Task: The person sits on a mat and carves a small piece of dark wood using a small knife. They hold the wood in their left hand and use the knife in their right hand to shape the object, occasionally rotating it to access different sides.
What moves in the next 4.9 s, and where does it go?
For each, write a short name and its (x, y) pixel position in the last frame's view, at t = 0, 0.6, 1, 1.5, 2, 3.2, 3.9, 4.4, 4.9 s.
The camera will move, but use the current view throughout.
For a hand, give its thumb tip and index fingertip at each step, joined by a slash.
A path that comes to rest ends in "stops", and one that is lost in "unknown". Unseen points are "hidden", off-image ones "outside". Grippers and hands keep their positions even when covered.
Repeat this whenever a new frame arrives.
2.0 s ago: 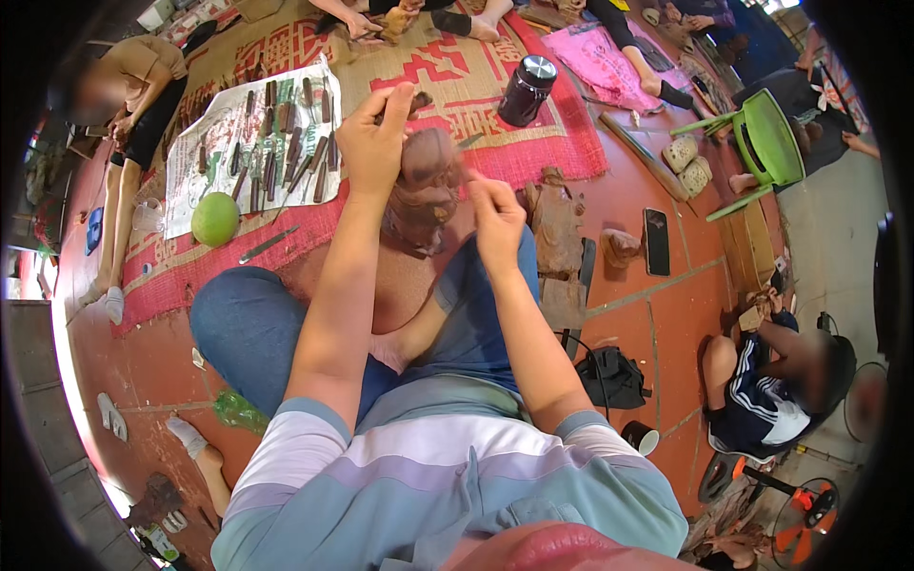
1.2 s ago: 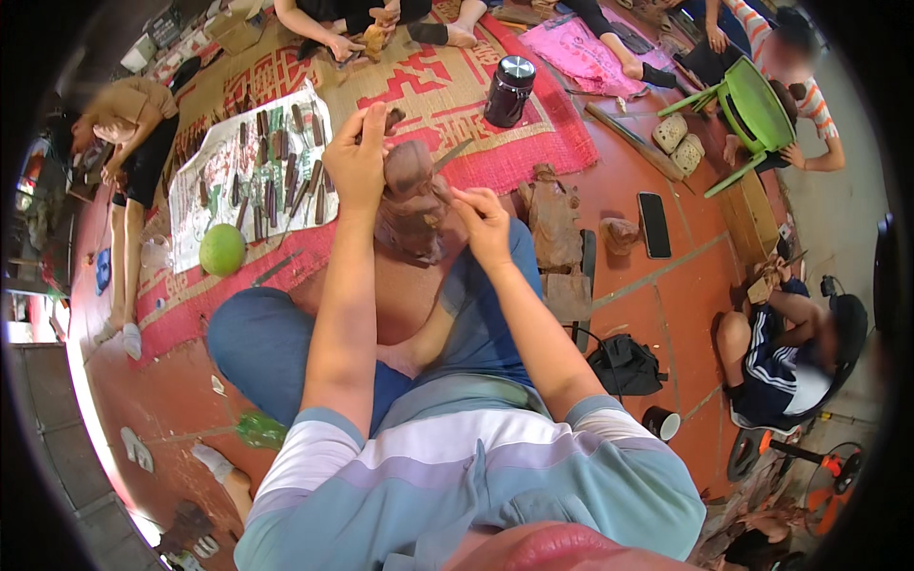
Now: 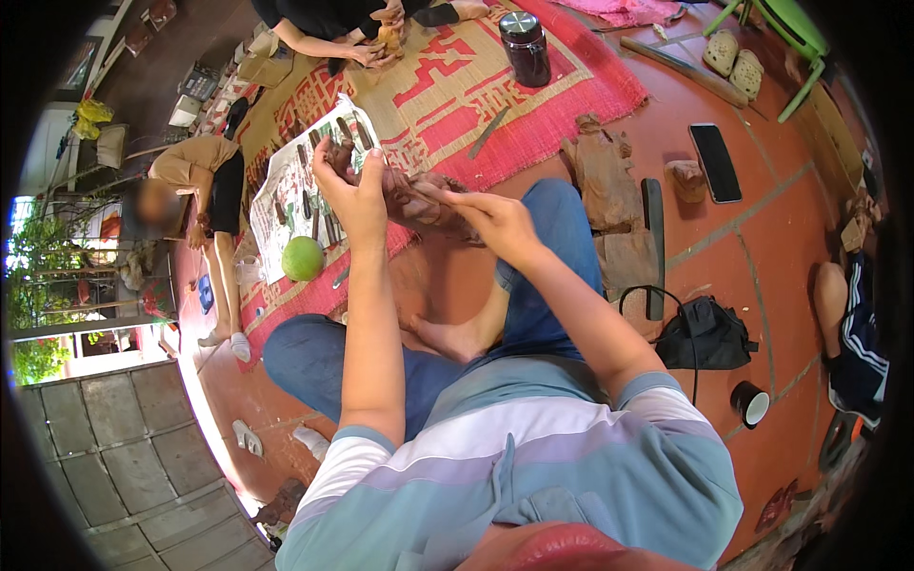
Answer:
dark carved wooden figurine: (407, 198) (419, 215) (407, 227) (403, 231) (412, 221) (390, 202) (413, 213) (419, 211) (418, 201)
small brown-handled carving tool: (434, 193) (446, 203) (426, 211) (438, 215) (477, 217) (489, 165) (521, 183) (461, 165) (466, 166)
left hand: (375, 150)/(328, 138) (393, 171)/(340, 152) (375, 191)/(326, 174) (371, 190)/(321, 174) (378, 185)/(328, 172) (396, 177)/(338, 164) (332, 185)/(333, 162) (347, 174)/(354, 160) (358, 167)/(360, 155)
right hand: (462, 206)/(457, 192) (472, 220)/(462, 206) (445, 227)/(437, 211) (464, 231)/(455, 216) (494, 230)/(488, 217) (503, 190)/(494, 176) (533, 199)/(526, 185) (476, 186)/(470, 170) (490, 190)/(482, 174)

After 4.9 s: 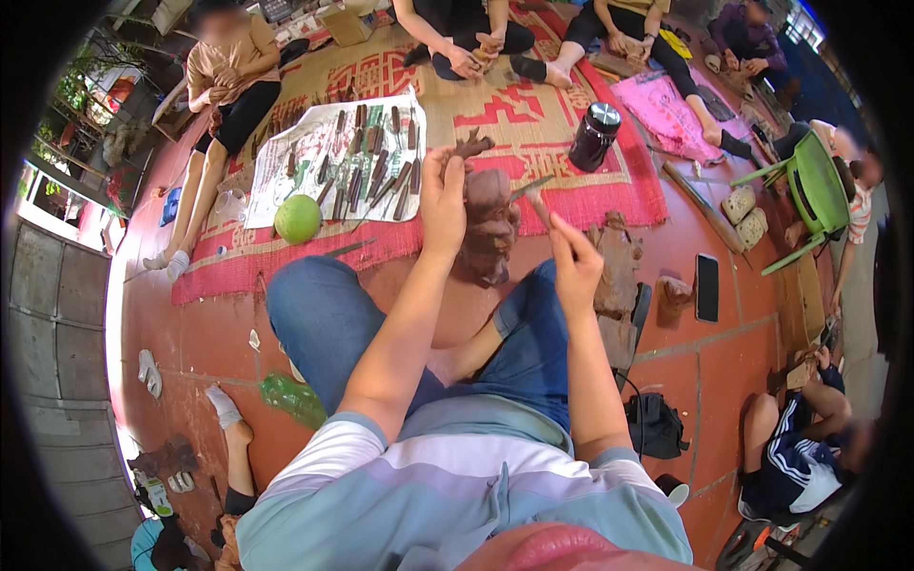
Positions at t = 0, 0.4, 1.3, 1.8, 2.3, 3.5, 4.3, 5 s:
dark carved wooden figurine: (487, 218) (483, 220) (494, 228) (521, 245) (481, 226) (471, 244) (488, 236) (503, 230)
small brown-handled carving tool: (541, 211) (523, 237) (525, 211) (621, 195) (589, 221) (516, 250) (526, 204) (533, 227)
left hand: (455, 160)/(455, 151) (448, 162)/(454, 160) (465, 175)/(466, 168) (510, 205)/(513, 189) (450, 170)/(464, 171) (464, 176)/(481, 181) (508, 244)/(486, 198) (518, 241)/(496, 194)
right hand: (551, 240)/(552, 224) (538, 251)/(536, 237) (535, 223)/(535, 212) (611, 216)/(614, 196) (591, 248)/(585, 236) (520, 276)/(517, 265) (545, 222)/(545, 203) (534, 236)/(533, 226)

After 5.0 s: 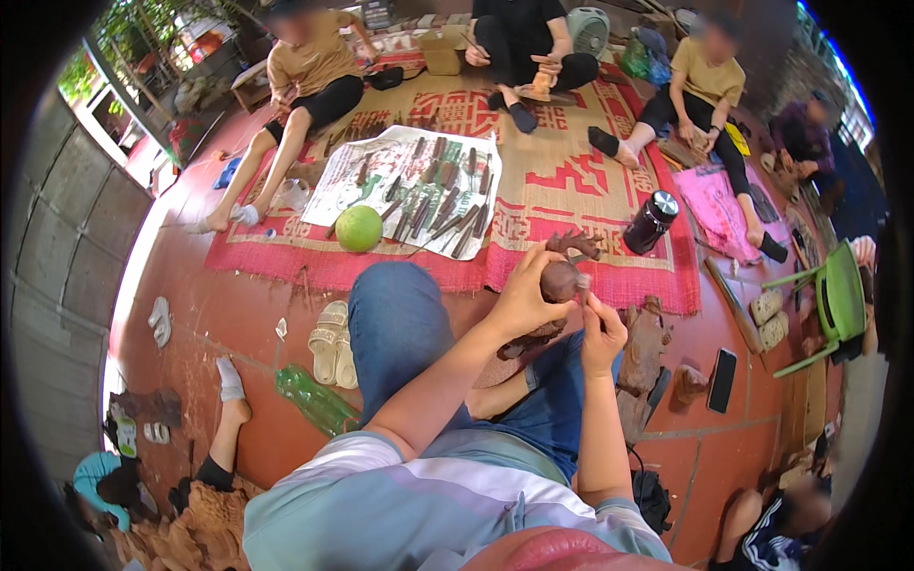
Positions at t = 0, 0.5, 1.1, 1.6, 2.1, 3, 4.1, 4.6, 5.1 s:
small brown-handled carving tool: (584, 294) (577, 289) (582, 301) (575, 302) (572, 296) (577, 256) (578, 297) (569, 258) (574, 251)
right hand: (583, 302)/(584, 293) (574, 299)/(585, 288) (580, 310)/(587, 303) (574, 315)/(583, 309) (571, 306)/(582, 298) (581, 278)/(588, 266) (579, 307)/(585, 297) (576, 283)/(582, 270) (578, 277)/(586, 267)

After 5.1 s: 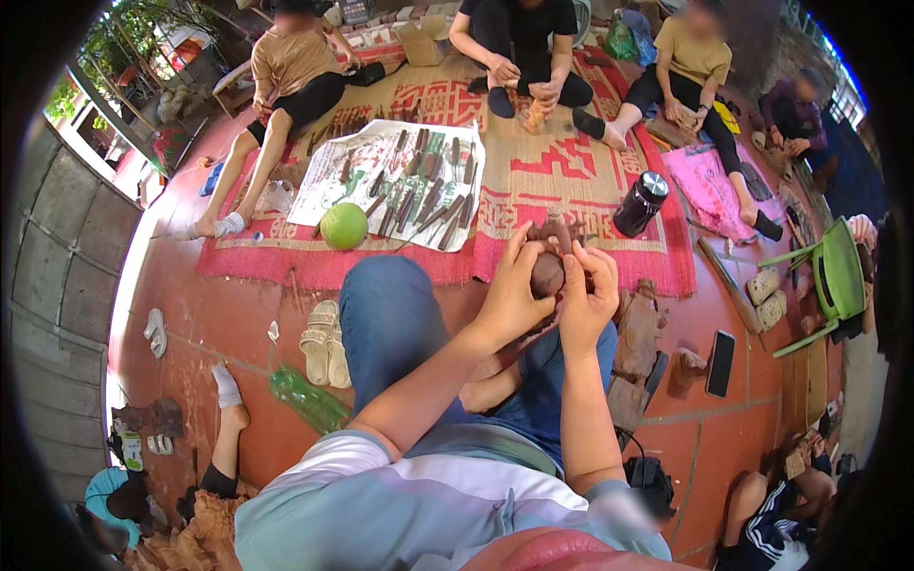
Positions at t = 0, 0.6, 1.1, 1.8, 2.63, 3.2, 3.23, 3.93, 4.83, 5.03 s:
small brown-handled carving tool: (563, 238) (561, 286) (563, 291) (564, 253) (565, 261) (563, 275) (565, 287) (580, 274) (584, 292) (540, 240)
right hand: (568, 265)/(576, 254) (562, 303)/(566, 294) (566, 311)/(570, 299) (566, 283)/(574, 267) (568, 284)/(575, 267) (563, 292)/(570, 284) (564, 300)/(571, 293) (580, 300)/(585, 289) (585, 309)/(590, 301) (564, 269)/(572, 255)

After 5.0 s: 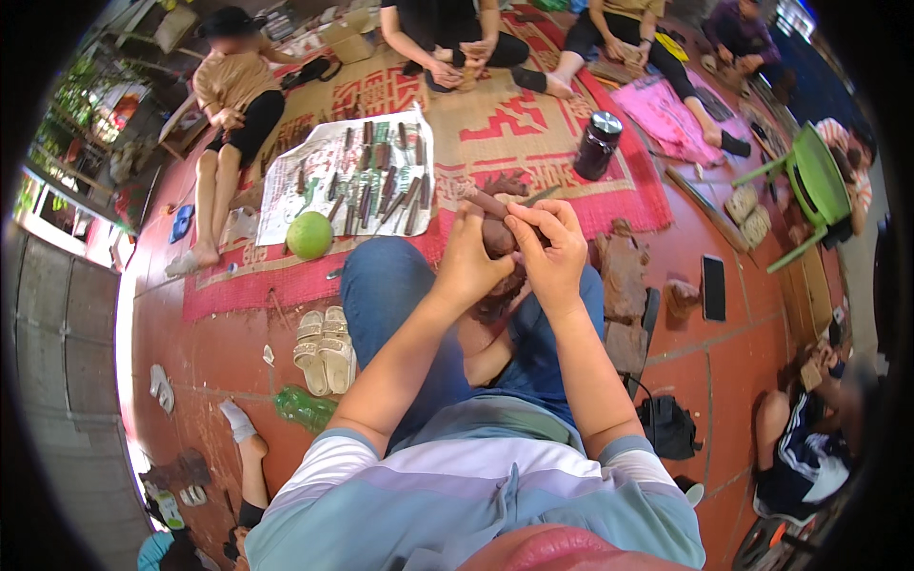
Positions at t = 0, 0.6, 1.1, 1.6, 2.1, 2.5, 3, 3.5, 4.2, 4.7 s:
small brown-handled carving tool: (488, 203) (519, 222) (557, 248) (529, 267) (510, 197) (545, 222) (519, 213) (511, 191) (495, 217) (501, 190)
right hand: (521, 226)/(525, 210) (543, 236)/(547, 224) (565, 271)/(567, 263) (537, 283)/(540, 271) (530, 230)/(531, 214) (564, 250)/(561, 233) (538, 243)/(536, 225) (525, 229)/(525, 208) (520, 246)/(521, 226) (526, 226)/(525, 207)

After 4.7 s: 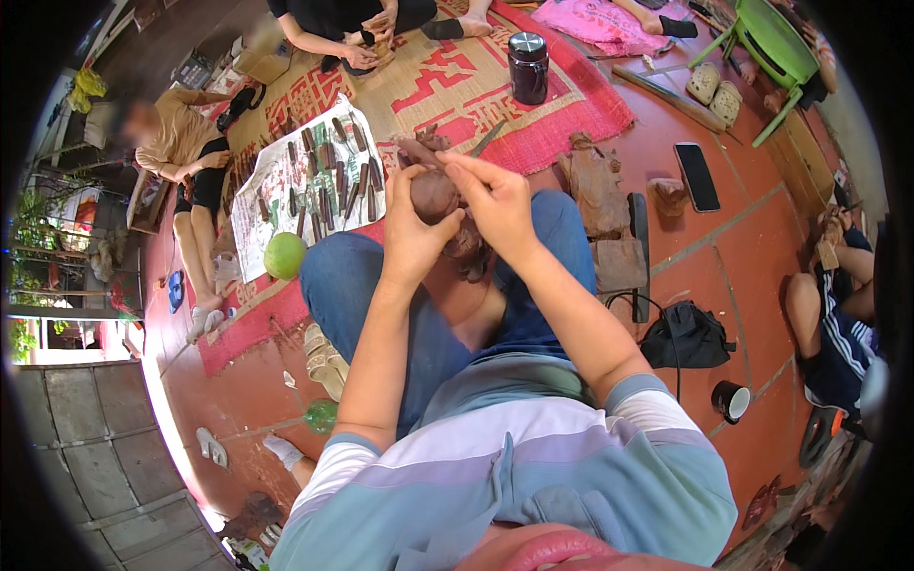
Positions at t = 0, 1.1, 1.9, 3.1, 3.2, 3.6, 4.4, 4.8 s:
dark carved wooden figurine: (443, 207) (445, 223) (452, 220) (452, 220) (452, 220) (452, 220) (421, 209) (428, 200)
small brown-handled carving tool: (420, 153) (457, 198) (511, 201) (525, 172) (514, 174) (464, 186) (426, 188) (430, 171)
left hand: (456, 215)/(425, 170) (424, 210)/(400, 171) (297, 319)/(301, 314) (329, 358)/(339, 356) (329, 328)/(339, 324) (407, 111)/(433, 110) (377, 132)/(409, 142) (378, 116)/(409, 136)
right hand: (459, 178)/(452, 161) (482, 219)/(478, 206) (522, 218)/(523, 208) (538, 196)/(537, 186) (532, 201)/(532, 184) (486, 207)/(482, 192) (448, 206)/(447, 187) (459, 191)/(458, 176)

